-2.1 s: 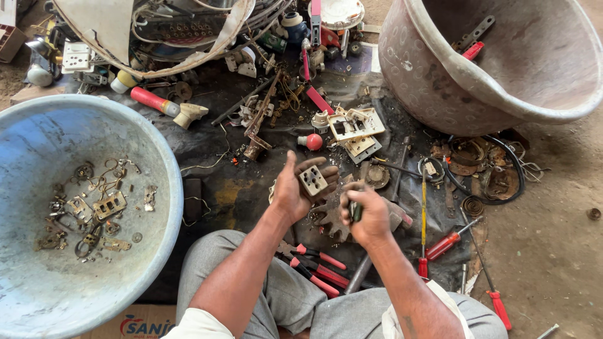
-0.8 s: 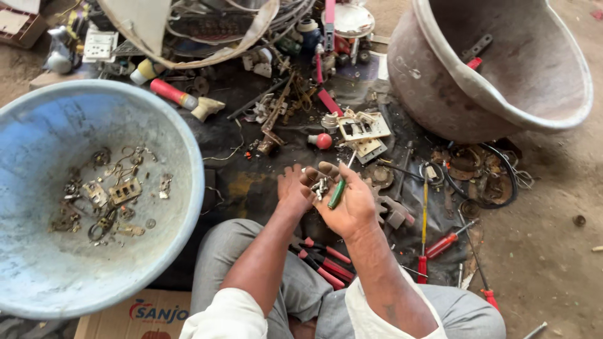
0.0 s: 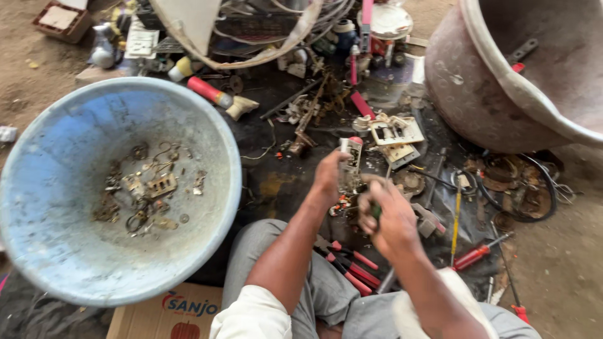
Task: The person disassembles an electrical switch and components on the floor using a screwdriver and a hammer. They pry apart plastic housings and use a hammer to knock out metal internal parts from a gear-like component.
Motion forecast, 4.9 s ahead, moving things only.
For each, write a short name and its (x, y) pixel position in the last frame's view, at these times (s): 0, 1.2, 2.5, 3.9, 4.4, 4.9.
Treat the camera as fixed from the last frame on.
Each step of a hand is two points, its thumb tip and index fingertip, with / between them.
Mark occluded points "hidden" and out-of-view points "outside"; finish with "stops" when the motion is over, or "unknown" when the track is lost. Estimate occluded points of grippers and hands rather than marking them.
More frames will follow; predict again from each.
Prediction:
white rectangular switch and socket plate: (350, 164) (386, 175) (399, 184) (398, 198) (377, 161) (376, 175)
green-handled screwdriver: (375, 211) (373, 219) (380, 235) hidden (368, 216) (350, 233)
left hand: (322, 144)/(339, 134) (341, 149)/(372, 156) (377, 182)/(385, 173) (382, 196)/(386, 188) (347, 151)/(357, 151) (352, 168)/(349, 143)
right hand: (375, 188)/(364, 183) (376, 223)/(368, 212) (379, 220)/(367, 220) (374, 234)/(372, 217) (365, 221)/(362, 218) (400, 251)/(419, 241)

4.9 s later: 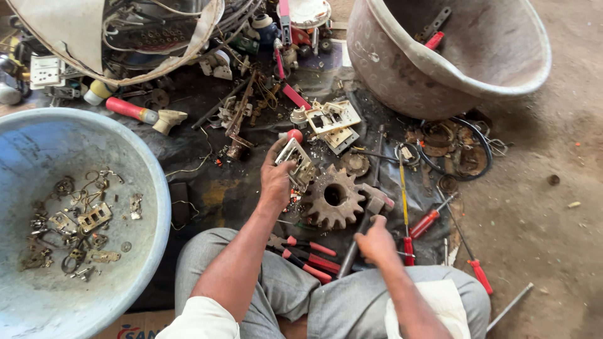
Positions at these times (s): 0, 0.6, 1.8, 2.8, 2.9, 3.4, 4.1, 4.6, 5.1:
white rectangular switch and socket plate: (297, 165) (307, 173) (310, 164) (300, 167) (298, 166) (295, 164) (257, 161) (237, 186) (237, 186)
metal-handled hammer: (362, 229) (383, 215) (356, 211) (345, 217) (341, 209) (340, 213) (382, 219) (361, 234) (361, 234)
left hand: (294, 161)/(287, 136) (303, 155)/(304, 145) (313, 164)/(311, 149) (300, 166)/(297, 153) (300, 166)/(297, 154) (298, 162)/(297, 150) (261, 157)/(243, 147) (291, 192)/(294, 192) (297, 190)/(299, 193)
right hand: (357, 232)/(375, 219) (366, 225)/(377, 213) (346, 228)/(359, 206) (339, 235)/(355, 211) (338, 231)/(350, 208) (337, 233)/(349, 211) (370, 216)/(370, 218) (350, 219)/(366, 198) (331, 226)/(337, 205)

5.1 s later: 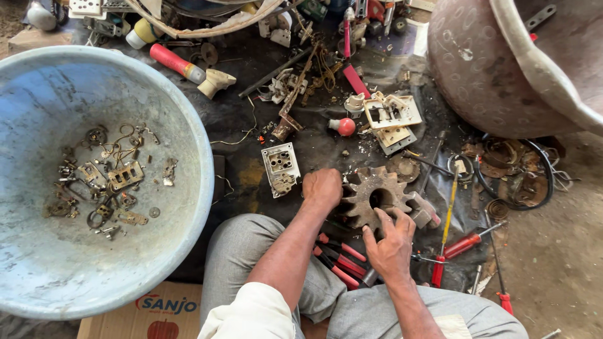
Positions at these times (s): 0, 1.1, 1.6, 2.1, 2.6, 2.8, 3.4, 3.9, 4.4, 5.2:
left hand: (334, 182)/(334, 185) (336, 129)/(330, 125) (341, 130)/(336, 126) (320, 118)/(314, 115) (325, 120)/(320, 118) (336, 130)/(332, 132) (378, 205)/(386, 198) (379, 195)/(382, 187) stops
right hand: (366, 230)/(377, 209) (334, 190)/(331, 189) (329, 189)/(330, 189) (337, 184)/(338, 185) (334, 185)/(338, 188) (345, 180)/(344, 177) (384, 207)/(382, 201) (388, 192)/(382, 188) (390, 189)/(385, 185) (388, 195)/(385, 187)

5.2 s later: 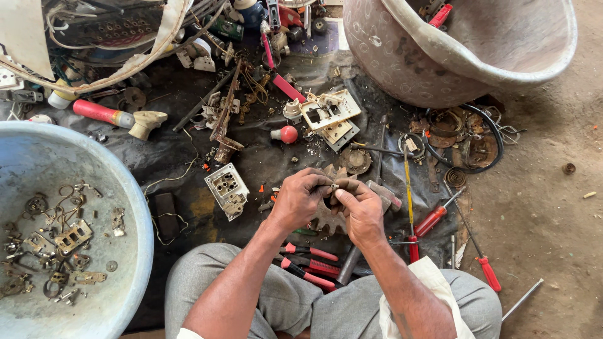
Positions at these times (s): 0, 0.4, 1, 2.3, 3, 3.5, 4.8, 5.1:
green-handled screwdriver: (305, 231) (305, 231) (305, 231) (305, 231) (305, 231) (305, 231) (305, 231) (298, 208)
large rusty metal gear: (332, 200) (332, 200) (332, 200) (339, 151) (329, 133) stops
tiny metal switch part: (334, 187) (335, 186) (294, 157) hidden hidden hidden hidden hidden
left hand: (329, 188)/(330, 182) (329, 189)/(330, 181) (293, 160)/(292, 155) (306, 164)/(303, 157) (298, 163)/(297, 163) (304, 162)/(300, 162) (304, 159)/(301, 160) (314, 154)/(321, 177)
right hand: (340, 189)/(337, 183) (345, 186)/(338, 181) (361, 174)/(357, 170) (327, 144)/(333, 139) (336, 188)/(339, 183) (340, 191)/(344, 186) (327, 194)/(327, 185) (321, 178)/(321, 170)

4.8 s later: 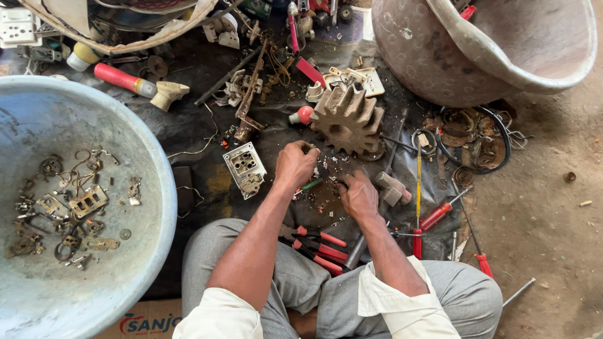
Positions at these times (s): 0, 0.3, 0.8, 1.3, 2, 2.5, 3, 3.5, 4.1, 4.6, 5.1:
green-handled screwdriver: (310, 186) (310, 174) (311, 157) (304, 140) (308, 143) (312, 143) (311, 143) (314, 142) (291, 119) (289, 116) (317, 137)
large rusty metal gear: (347, 121) (347, 121) (347, 121) (347, 121) (347, 121) (347, 121) (347, 121) (347, 121) (347, 121) (337, 140) (338, 175)
left hand: (319, 146)/(314, 146) (330, 142)/(333, 164) (297, 166)/(295, 161) (305, 149)/(298, 141) (309, 153)/(302, 147) (310, 152)/(303, 149) (311, 153)/(303, 148) (312, 152)/(305, 148) (295, 126)/(288, 125) (294, 125)/(288, 124) (318, 135)/(317, 135)
right hand: (337, 182)/(337, 173) (336, 165)/(336, 157) (322, 166)/(323, 151) (343, 189)/(341, 179) (333, 203)/(331, 196) (362, 185)/(356, 175) (329, 200)/(326, 196) (357, 181)/(355, 177) (362, 90)/(383, 70) (342, 130)/(354, 118) (319, 206)/(325, 171)

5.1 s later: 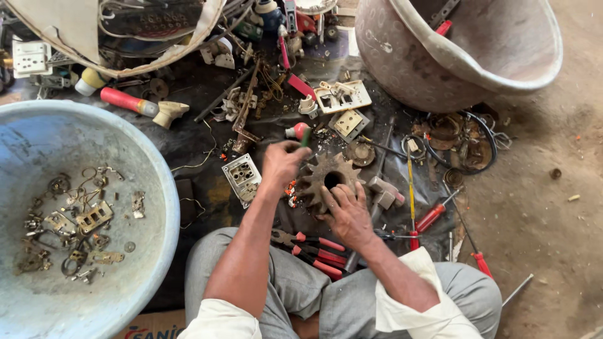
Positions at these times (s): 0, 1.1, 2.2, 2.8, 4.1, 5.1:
green-handled screwdriver: (304, 140) (312, 171) (299, 184) (312, 188) stops
left hand: (310, 145)/(310, 145) (314, 168)/(326, 174) (317, 189)/(317, 181) (330, 190)/(332, 191) (325, 190)/(325, 185) (329, 190)/(329, 186)
right hand: (315, 213)/(319, 179) (323, 189)/(323, 185) (344, 179)/(338, 180) (335, 183)/(325, 183) stops

